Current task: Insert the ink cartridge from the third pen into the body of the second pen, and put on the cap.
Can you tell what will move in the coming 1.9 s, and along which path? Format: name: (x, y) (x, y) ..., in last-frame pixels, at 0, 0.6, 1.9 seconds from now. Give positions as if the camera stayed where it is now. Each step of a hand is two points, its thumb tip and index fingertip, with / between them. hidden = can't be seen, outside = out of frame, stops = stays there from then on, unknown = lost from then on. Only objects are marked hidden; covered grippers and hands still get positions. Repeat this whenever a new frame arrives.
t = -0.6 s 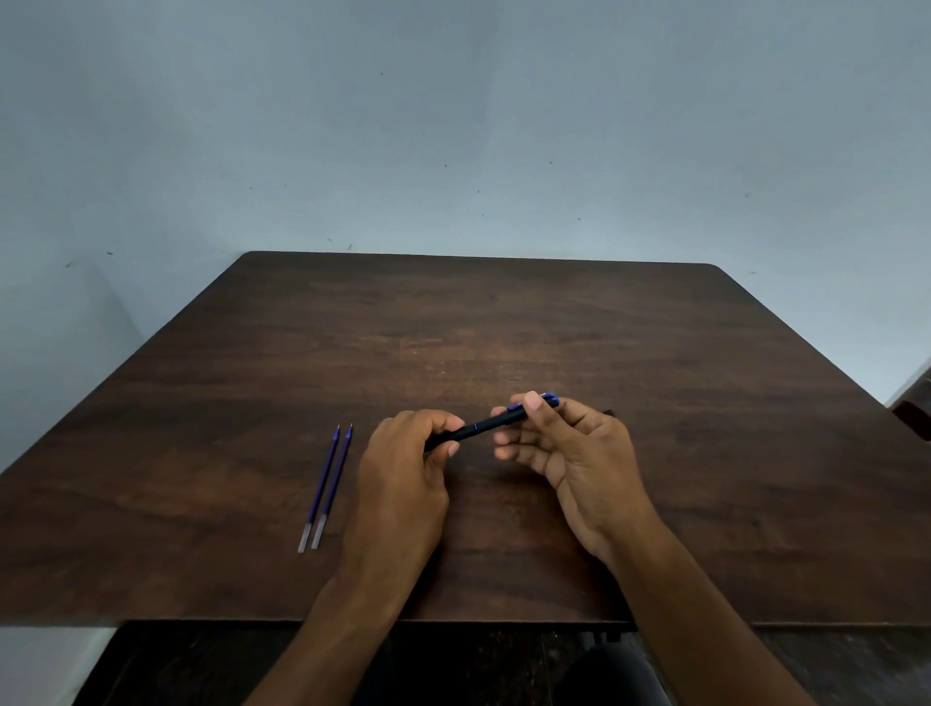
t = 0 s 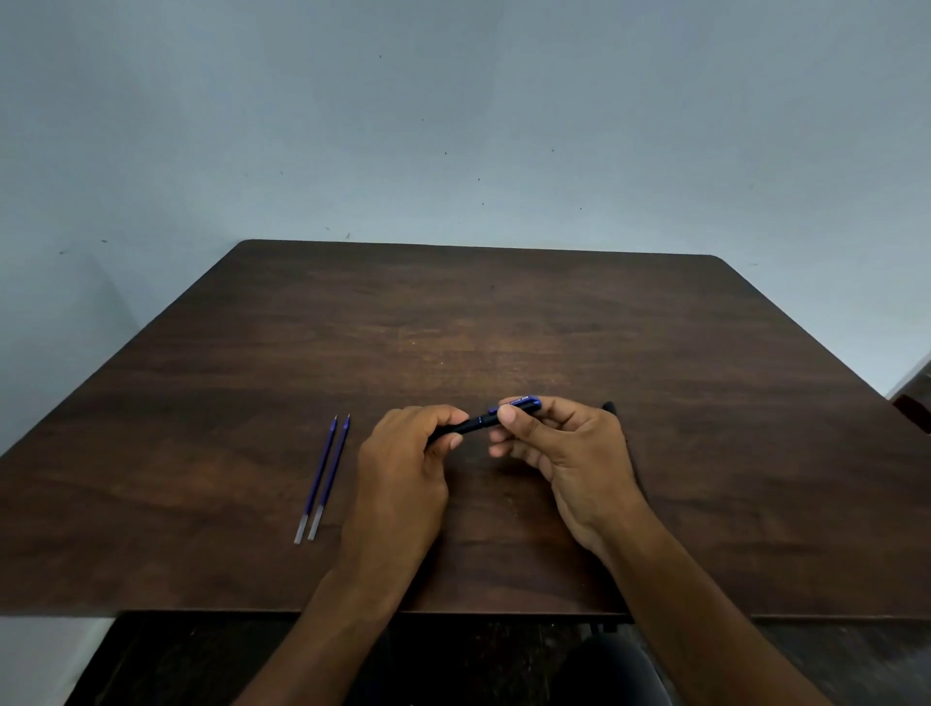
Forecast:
black pen with blue-clipped cap: (471, 424) (468, 426) (613, 413)
left hand: (449, 441)/(462, 418) (446, 436)/(461, 410) (487, 433)/(481, 453)
right hand: (507, 414)/(500, 408) (500, 414)/(493, 411) (586, 431)/(608, 445)

